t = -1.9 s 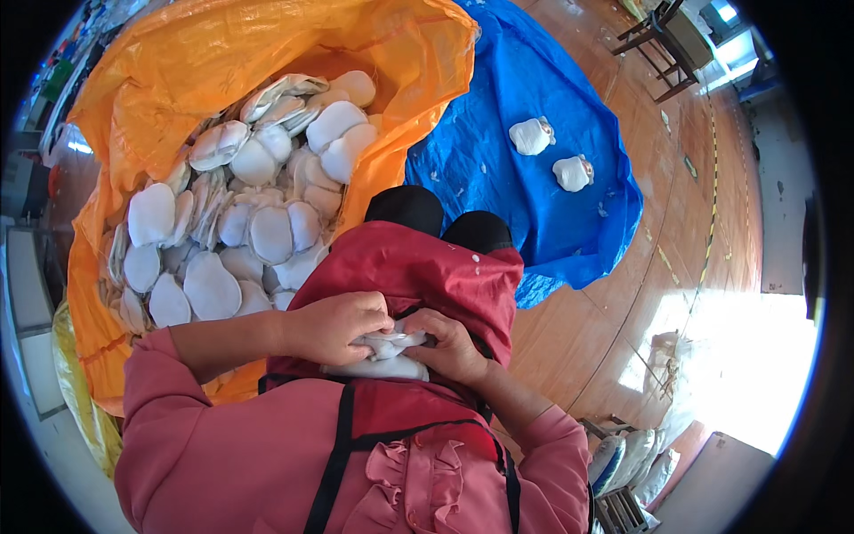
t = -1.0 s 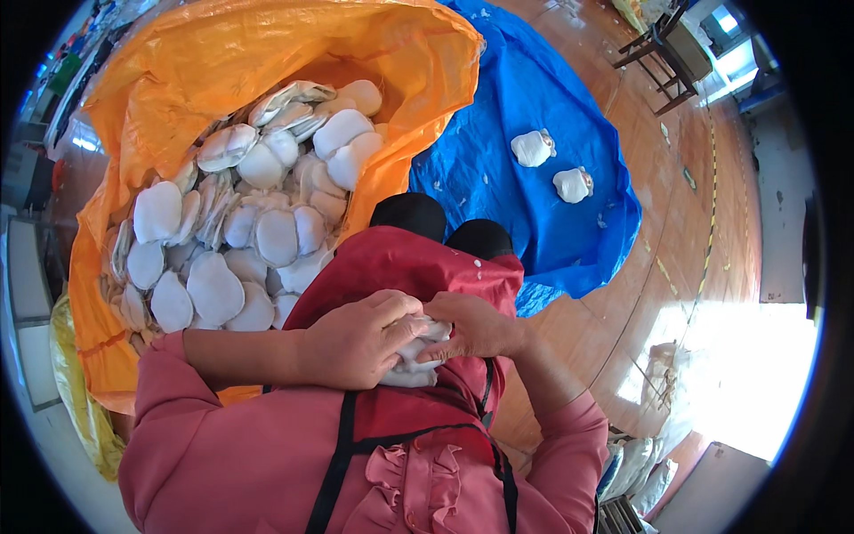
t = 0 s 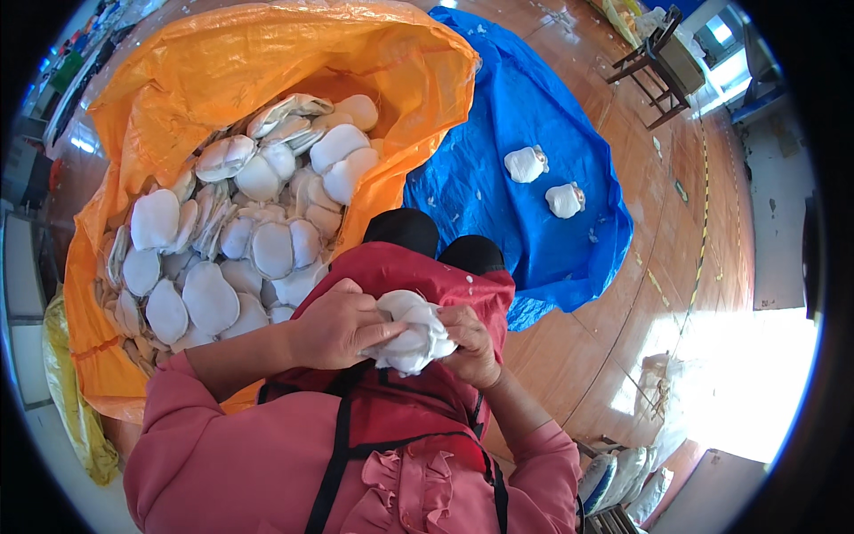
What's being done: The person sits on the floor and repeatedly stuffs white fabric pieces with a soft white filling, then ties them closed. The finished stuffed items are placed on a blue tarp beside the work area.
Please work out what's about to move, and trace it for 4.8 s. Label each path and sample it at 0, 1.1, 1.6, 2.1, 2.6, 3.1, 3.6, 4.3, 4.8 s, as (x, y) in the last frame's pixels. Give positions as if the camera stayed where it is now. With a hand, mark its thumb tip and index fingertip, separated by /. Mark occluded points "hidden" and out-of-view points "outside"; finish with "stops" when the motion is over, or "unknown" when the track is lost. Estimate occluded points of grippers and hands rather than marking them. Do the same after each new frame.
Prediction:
white fabric toy shell: (411, 332) (399, 338) (396, 334) (407, 337) (606, 313) (559, 250) (478, 336) (468, 276) (421, 243)
left hand: (381, 350)/(400, 330) (381, 357)/(392, 349) (377, 359)/(388, 352) (392, 316)/(400, 296) (469, 184)/(466, 144) (427, 395)/(436, 359) (334, 371)/(366, 345) (334, 255)/(338, 229) (396, 252)/(395, 236)
right hand: (426, 355)/(429, 336) (409, 387)/(395, 344) (403, 376)/(400, 364) (426, 378)/(407, 346) (604, 363)/(584, 312) (539, 278)/(535, 258) (467, 384)/(466, 343) (454, 323)/(459, 294) (406, 295)/(413, 279)

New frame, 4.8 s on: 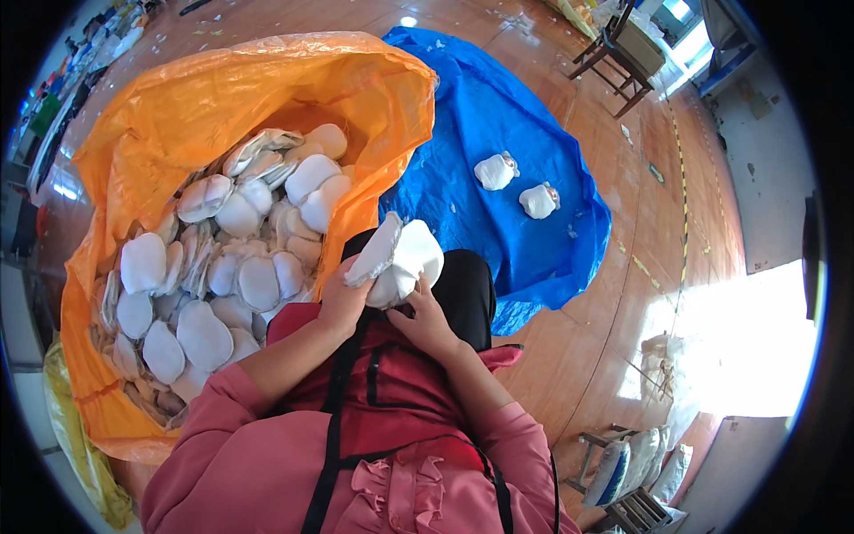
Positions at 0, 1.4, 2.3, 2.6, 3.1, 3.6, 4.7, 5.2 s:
white fabric toy shell: (398, 260) (394, 287) (406, 277) (406, 277) (412, 267) (367, 340) (365, 316) (369, 318)
left hand: (375, 272)/(372, 257) (373, 286)/(366, 264) (392, 309)/(412, 289) (392, 298)/(412, 284) (403, 288)/(408, 252) (375, 357)/(360, 311) (356, 325)/(351, 302) (356, 323)/(354, 311)
right hand: (389, 312)/(394, 296) (397, 315)/(393, 303) (392, 314)/(396, 306) (396, 312)/(401, 300) (406, 292)/(422, 276) (366, 376)/(382, 322) (363, 327)/(373, 302) (384, 321)/(378, 300)

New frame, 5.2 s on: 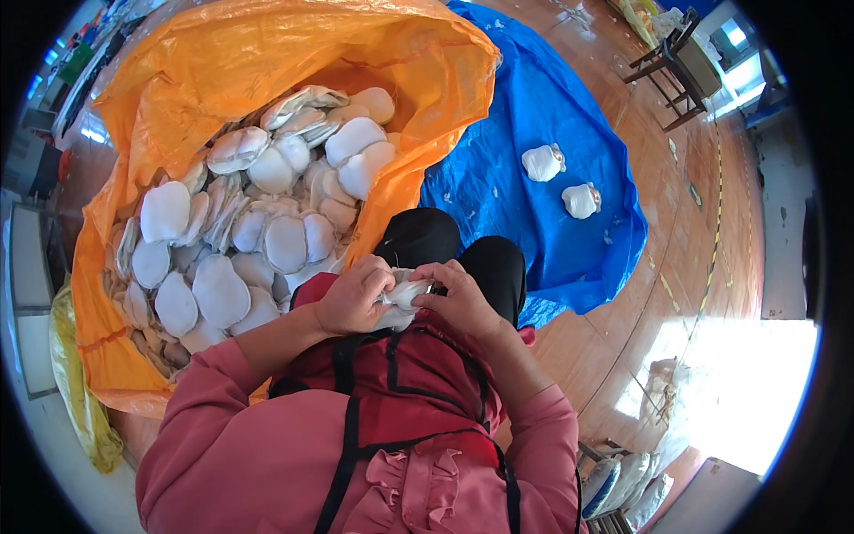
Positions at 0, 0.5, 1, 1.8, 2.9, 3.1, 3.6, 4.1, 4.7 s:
white fabric toy shell: (402, 298) (400, 304) (395, 301) (398, 302) (399, 307) (399, 306) (397, 304) (401, 315) (390, 299)
left hand: (386, 301)/(387, 289) (386, 307)/(389, 291) (390, 306)/(390, 287) (384, 298)/(383, 283) (389, 299)/(397, 294) (388, 302)/(398, 299) (393, 313)/(402, 303) (389, 307)/(391, 296) (379, 274)/(382, 269)
right hand: (416, 303)/(413, 280) (410, 305)/(416, 286) (414, 286)/(415, 280) (415, 301)/(413, 286) (412, 308)/(407, 286) (409, 302)/(410, 286) (405, 293)/(412, 291) (409, 300)/(413, 293) (401, 284)/(404, 272)

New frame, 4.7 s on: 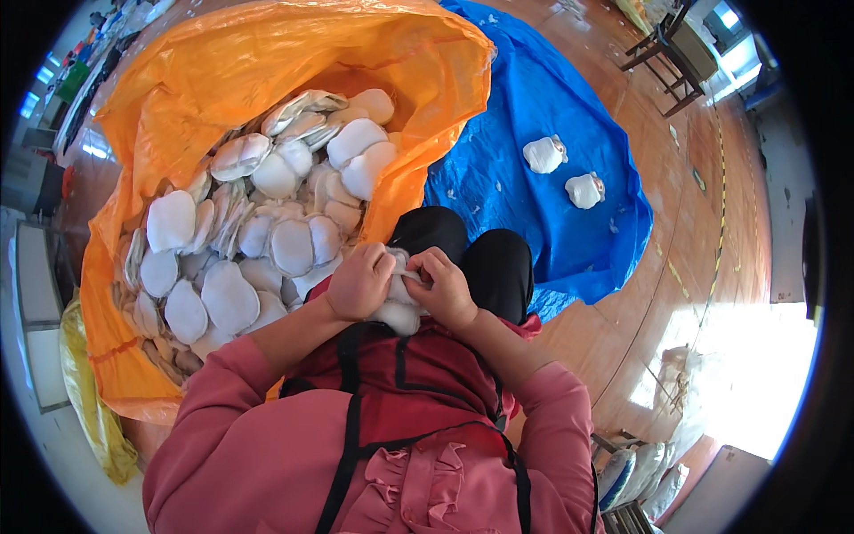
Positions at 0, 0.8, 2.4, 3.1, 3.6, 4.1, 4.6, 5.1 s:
white fabric toy shell: (398, 296) (400, 308) (415, 324) (434, 312) (441, 306) (407, 307) (401, 317) (415, 326)
left hand: (385, 272)/(388, 267) (380, 306)/(399, 299) (407, 315)/(410, 298) (426, 340)/(423, 320) (442, 333)/(442, 311) (400, 316)/(398, 299) (395, 309)/(399, 292) (409, 340)/(417, 313)
right hand: (408, 281)/(410, 268) (415, 287)/(412, 271) (411, 286)/(411, 293) (450, 269)/(438, 287) (457, 264)/(450, 280) (447, 270)/(441, 279) (421, 306)/(419, 285) (433, 284)/(430, 287)

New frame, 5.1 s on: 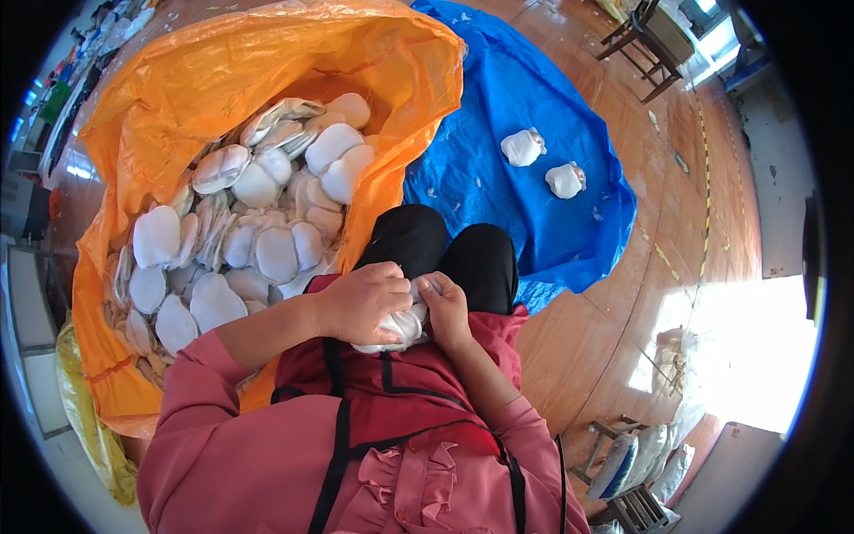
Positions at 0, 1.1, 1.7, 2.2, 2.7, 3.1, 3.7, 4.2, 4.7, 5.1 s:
white fabric toy shell: (400, 324) (403, 320) (405, 322) (407, 326) (412, 334) (411, 331) (411, 322) (407, 327) (394, 313) (420, 324)
left hand: (395, 338)/(400, 311) (382, 326)/(395, 314) (381, 331)/(396, 316) (376, 334)/(395, 322) (392, 337)/(408, 324) (389, 340)/(406, 326) (390, 332)/(401, 324) (385, 343)/(390, 316) (411, 340)/(405, 334) (420, 328)/(402, 289)
right hand: (417, 282)/(413, 285) (416, 300)/(413, 290) (419, 300)/(421, 297) (426, 313)/(426, 306) (419, 319)/(422, 311) (429, 329)/(433, 322) (419, 320)/(428, 309) (402, 290)/(402, 300) (412, 281)/(407, 290) (421, 271)/(411, 277)

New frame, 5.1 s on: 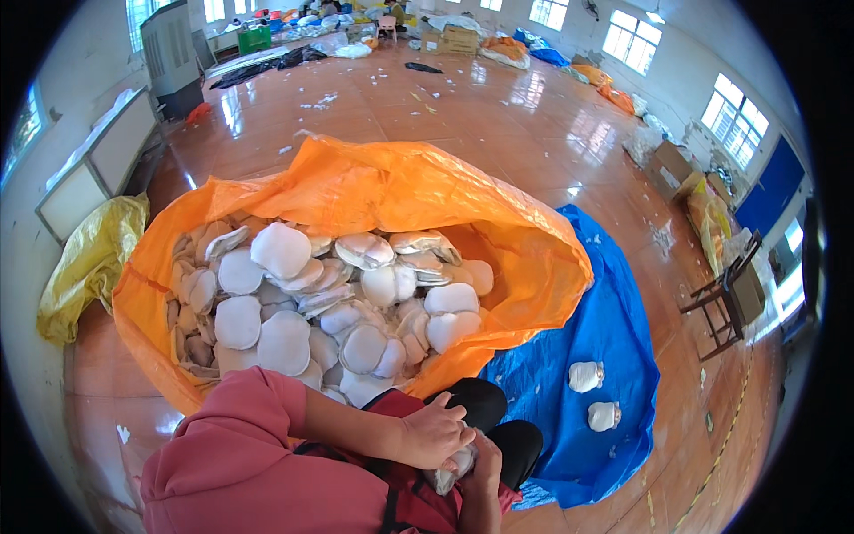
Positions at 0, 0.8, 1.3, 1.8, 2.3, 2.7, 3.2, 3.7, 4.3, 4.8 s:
white fabric toy shell: (452, 466) (481, 447) (461, 458) (434, 462) (429, 463) stops
left hand: (452, 468)/(458, 436) (475, 456)/(495, 425) (464, 455)/(484, 427) (436, 460)/(452, 438) (429, 465)/(444, 441) (425, 463)/(431, 440) (419, 450)/(433, 432) (416, 459)/(424, 439) (420, 450)/(422, 433) (419, 444)/(417, 433)
right hand: (476, 432)/(466, 431) (506, 426)/(494, 429) (479, 478)/(495, 438) (445, 474)/(462, 448) (430, 474)/(449, 447) (424, 463)/(439, 451) (435, 466)/(447, 449) (432, 457)/(445, 451) (434, 459)/(447, 454) (431, 482)/(440, 460)

